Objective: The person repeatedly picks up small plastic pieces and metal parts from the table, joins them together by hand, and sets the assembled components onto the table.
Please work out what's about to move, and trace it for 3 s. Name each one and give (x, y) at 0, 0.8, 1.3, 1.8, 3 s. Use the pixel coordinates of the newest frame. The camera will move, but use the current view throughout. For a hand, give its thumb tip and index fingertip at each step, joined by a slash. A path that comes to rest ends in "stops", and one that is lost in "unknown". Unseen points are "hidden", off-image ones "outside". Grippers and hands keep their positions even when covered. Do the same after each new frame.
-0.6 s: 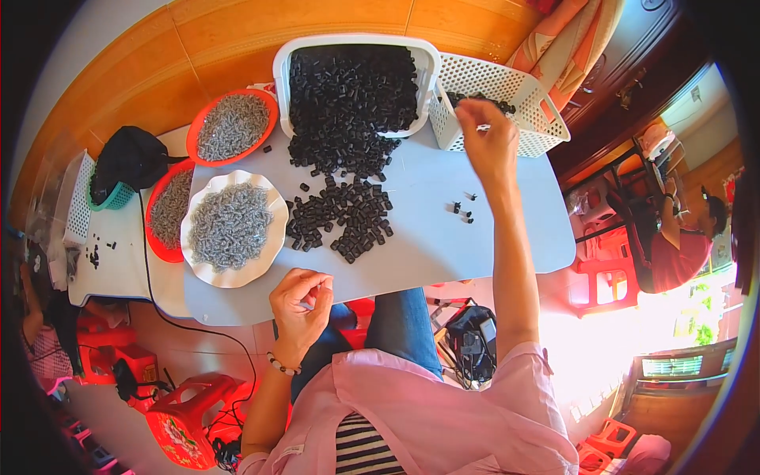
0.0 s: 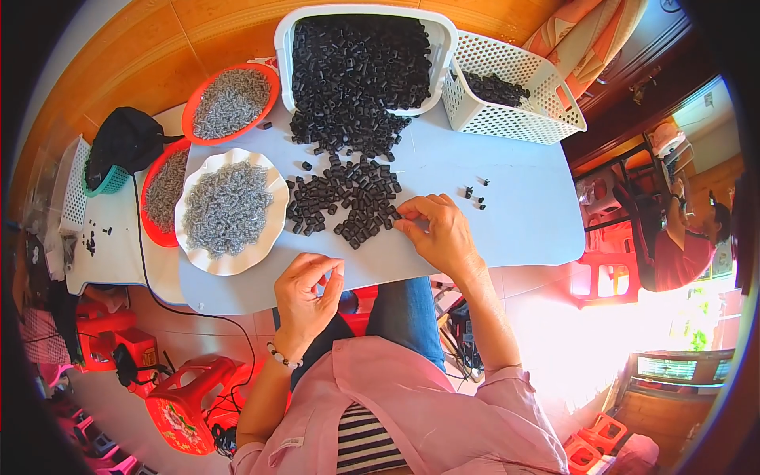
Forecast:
small black plastic piece: (397, 217) (340, 286) (296, 287) (282, 288) (273, 282)
left hand: (340, 269)/(341, 262) (337, 295)/(336, 275) (295, 292)/(299, 276) (280, 294)/(283, 278) (271, 289)/(275, 272)
right hand: (405, 223)/(407, 213) (354, 286)/(347, 276) (282, 229)/(272, 218) (275, 209)/(271, 208) (269, 217)/(269, 214)

